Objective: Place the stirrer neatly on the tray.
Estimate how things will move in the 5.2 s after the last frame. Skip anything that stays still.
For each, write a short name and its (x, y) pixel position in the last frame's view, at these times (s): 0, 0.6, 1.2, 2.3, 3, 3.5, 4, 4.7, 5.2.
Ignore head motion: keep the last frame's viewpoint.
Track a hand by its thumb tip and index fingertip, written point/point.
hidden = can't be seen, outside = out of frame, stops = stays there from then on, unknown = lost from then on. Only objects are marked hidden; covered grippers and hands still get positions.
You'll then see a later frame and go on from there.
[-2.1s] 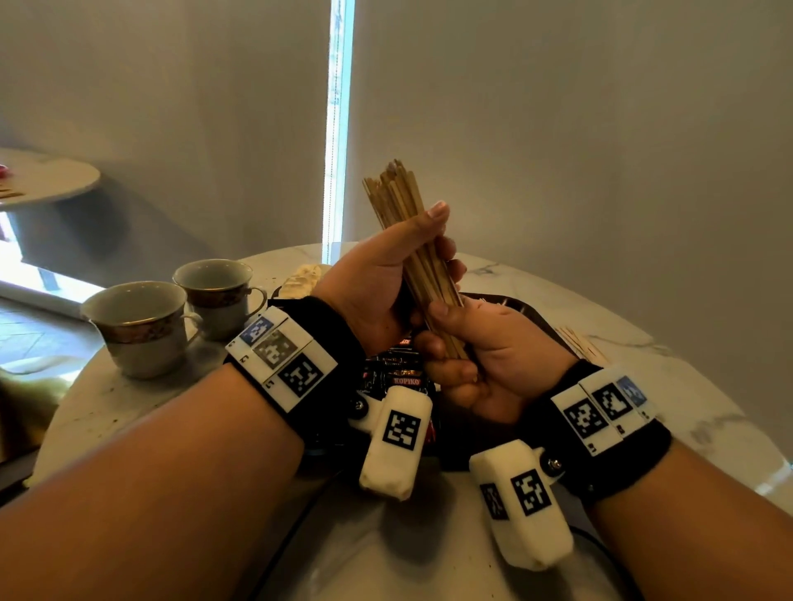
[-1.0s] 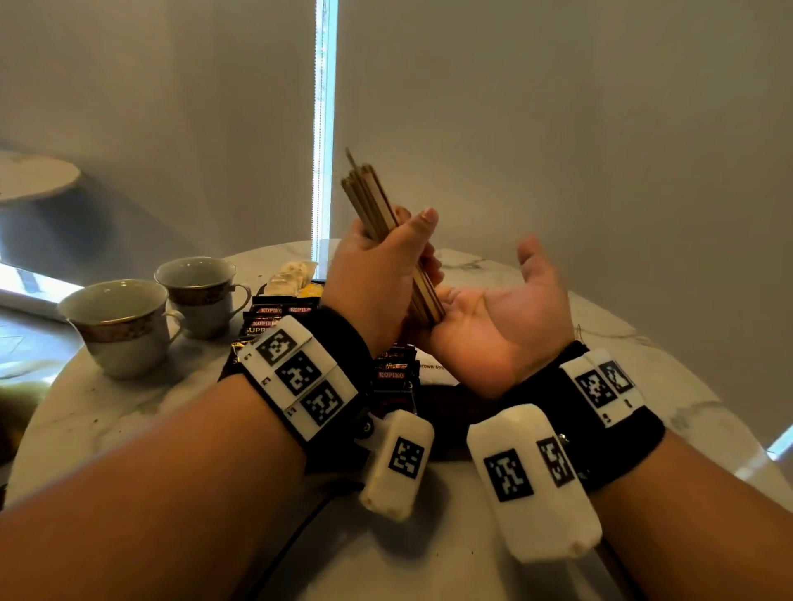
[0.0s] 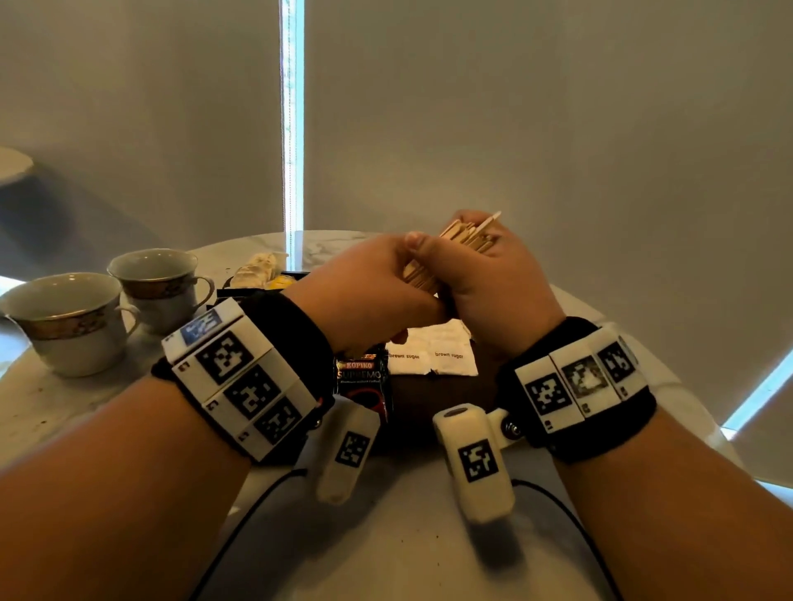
thick bundle of wooden stirrers: (424, 263) (424, 265) (413, 288) (387, 217) (364, 223) (397, 248) (420, 297) (409, 251) (373, 215)
left hand: (452, 307)/(449, 273) (420, 287)/(428, 288) (417, 304)/(423, 298) (433, 217)/(418, 229) (392, 170)/(383, 198) (440, 264)/(424, 265) (438, 314)/(435, 312) (445, 267)/(438, 275) (418, 175)/(404, 202)
right hand: (414, 236)/(430, 257) (417, 220)/(429, 257) (562, 159)/(449, 190) (533, 179)/(431, 220) (505, 193)/(366, 240) (565, 150)/(467, 178) (559, 179)/(438, 158) (531, 182)/(413, 215) (495, 204)/(365, 238)

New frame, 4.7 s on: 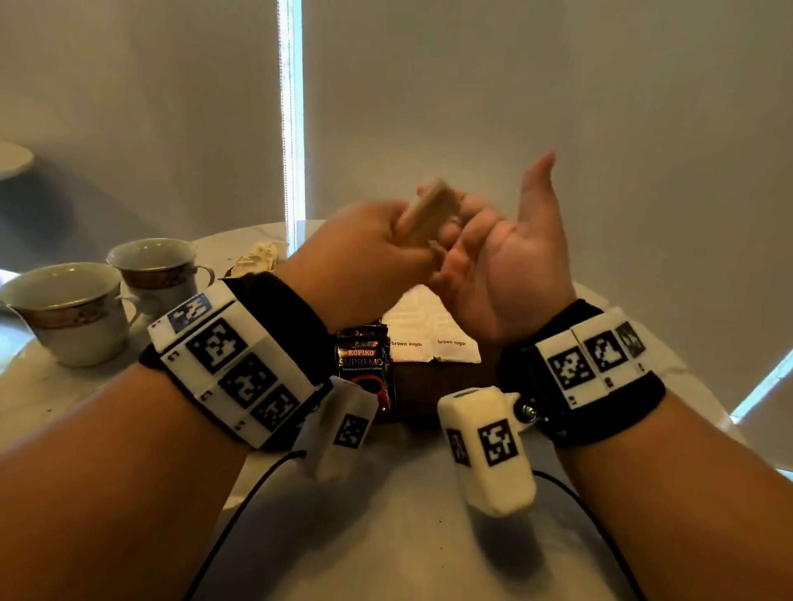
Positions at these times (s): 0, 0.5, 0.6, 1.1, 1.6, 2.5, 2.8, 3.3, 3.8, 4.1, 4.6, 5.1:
thick bundle of wooden stirrers: (409, 235) (371, 198) (362, 192) (399, 241) (422, 283) (387, 201) (380, 205) (401, 247) (394, 246) (391, 270) (393, 261) (388, 282)
left hand: (446, 252)/(438, 260) (416, 155)/(403, 183) (414, 150)/(397, 178) (432, 261)/(418, 260) (427, 303)/(425, 306) (439, 164)/(420, 195) (427, 164)/(422, 195) (439, 197)/(447, 226) (377, 148)/(389, 166) (374, 161)/(388, 206) (382, 146)/(396, 189) (354, 130)/(364, 181)
right hand: (534, 161)/(412, 199) (496, 185)/(364, 222) (493, 186)/(363, 231) (545, 146)/(456, 174) (508, 169)/(412, 163) (480, 197)/(358, 230) (464, 187)/(365, 234) (379, 303)/(364, 284) (378, 305)/(386, 293) (366, 322)/(382, 309) (364, 312)/(383, 311) (376, 252)/(350, 300)

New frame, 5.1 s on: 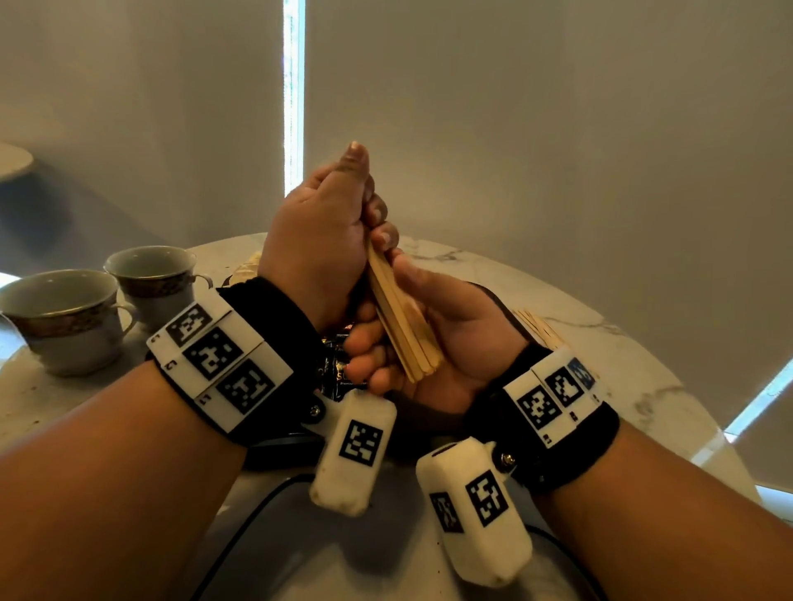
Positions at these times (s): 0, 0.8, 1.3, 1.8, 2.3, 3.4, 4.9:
thick bundle of wooden stirrers: (390, 297) (396, 291) (403, 301) (518, 258) (488, 293) (478, 307) hidden
left hand: (360, 146)/(369, 197) (369, 159)/(372, 208) (384, 187)/(390, 230) (324, 174)/(361, 196) (316, 177)/(352, 200) (318, 181)/(353, 206) (324, 188)/(357, 212)
right hand: (380, 269)/(352, 316) (364, 270)/(364, 296) (362, 303)/(383, 318) (499, 269)/(509, 274) (472, 305)/(489, 304) (456, 306)/(486, 303) (535, 343)/(571, 341)

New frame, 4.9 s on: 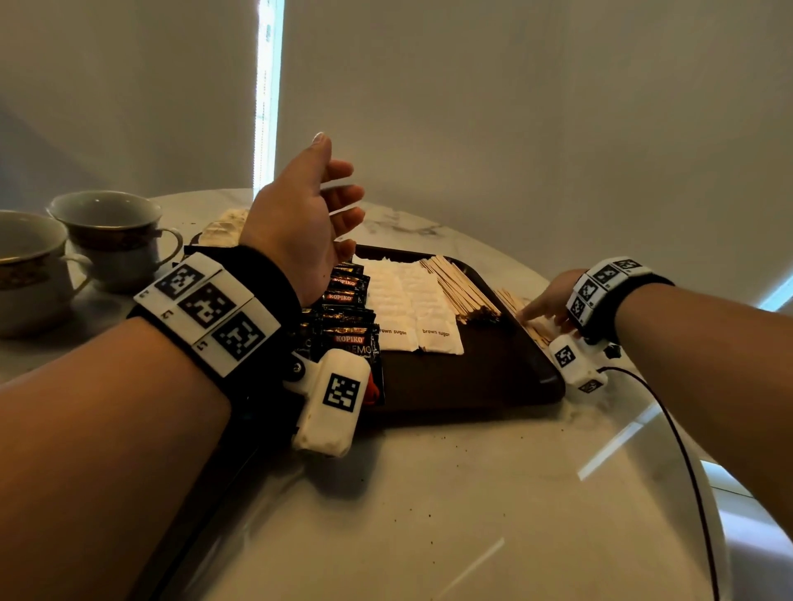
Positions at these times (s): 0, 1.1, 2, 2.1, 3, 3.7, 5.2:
thin bundle of wooden stirrers: (527, 318) (553, 316) (572, 310) (567, 318) (551, 255) (433, 264) (331, 199)
left hand: (322, 141)/(356, 173) (317, 137)/(359, 170) (335, 150)/(369, 184) (334, 151)/(369, 186) (346, 162)/(379, 203) (407, 217)/(426, 236) (336, 121)/(344, 183)
right hand: (514, 323)/(547, 322) (543, 322)/(560, 335) (536, 339)/(565, 345) (535, 340)/(561, 346) (505, 256)/(504, 259) (414, 240)/(396, 247) (381, 280)/(365, 280)

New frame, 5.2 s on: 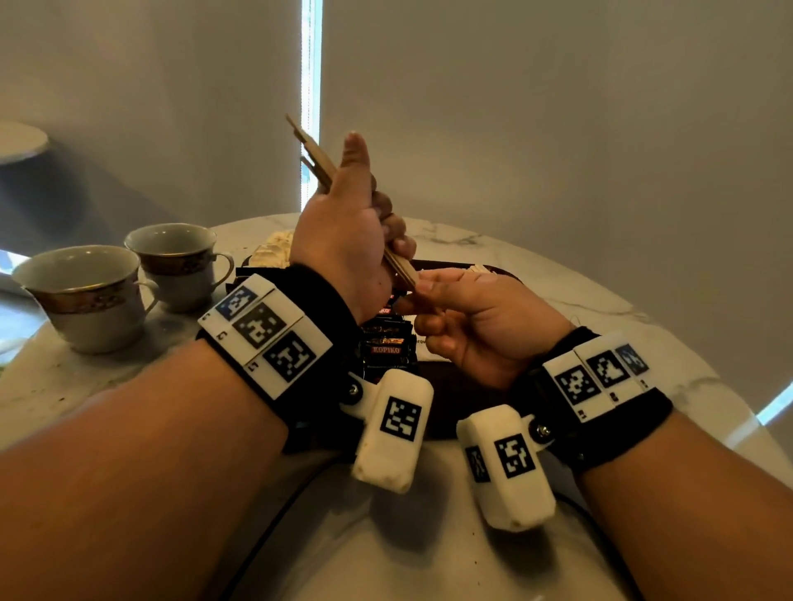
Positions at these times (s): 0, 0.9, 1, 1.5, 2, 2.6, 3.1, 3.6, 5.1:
thin bundle of wooden stirrers: (357, 211) (388, 208) (401, 209) (407, 206) (482, 236) (476, 258) (480, 267) (397, 172) (421, 236)
left hand: (363, 139)/(373, 196) (401, 129)/(405, 197) (425, 145)/(426, 207) (441, 150)/(434, 209) (500, 257)/(470, 261) (498, 260)/(478, 280) (505, 265)/(484, 287) (402, 123)/(425, 158) (389, 136)/(411, 142)
right hand: (415, 289)/(399, 289) (496, 203)/(400, 285) (509, 187)/(398, 262) (537, 186)/(415, 234) (477, 213)/(486, 227) (596, 157)/(501, 179) (602, 163)/(499, 175) (521, 208)/(422, 265) (435, 271)/(406, 265)

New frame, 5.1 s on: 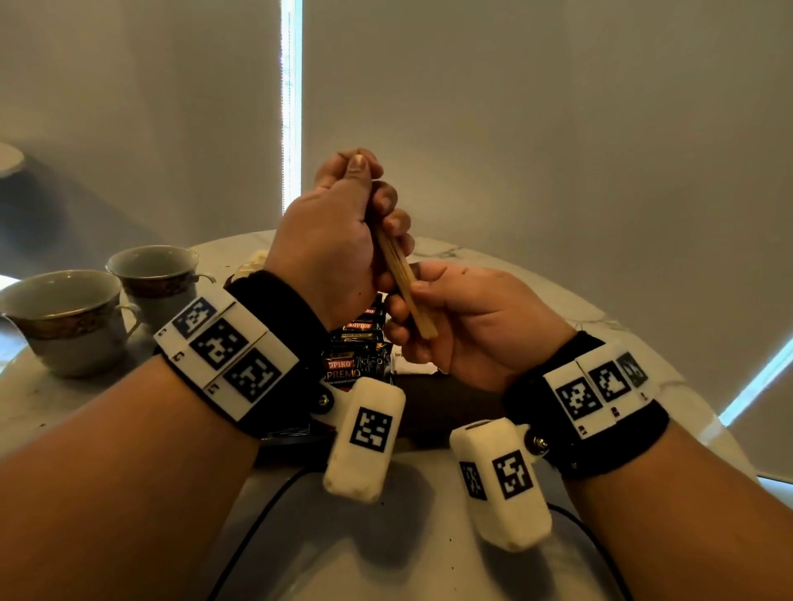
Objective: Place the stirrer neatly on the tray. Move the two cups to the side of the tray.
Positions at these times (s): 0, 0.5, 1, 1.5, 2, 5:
thin bundle of wooden stirrers: (394, 258) (511, 281) (495, 302) hidden hidden hidden
dark brown serving tray: (392, 367) (392, 367) (392, 367) (392, 367) (383, 353) (325, 263)
left hand: (362, 165)/(382, 171) (303, 150)/(331, 169) (297, 172)/(318, 177) (293, 187)/(312, 189) (436, 252)/(450, 252) (317, 278)/(304, 264)
right hand: (408, 291)/(381, 286) (515, 294)/(509, 306) (520, 329)/(527, 318) (511, 313)/(519, 321) (549, 351)/(552, 355) (444, 297)/(445, 274)

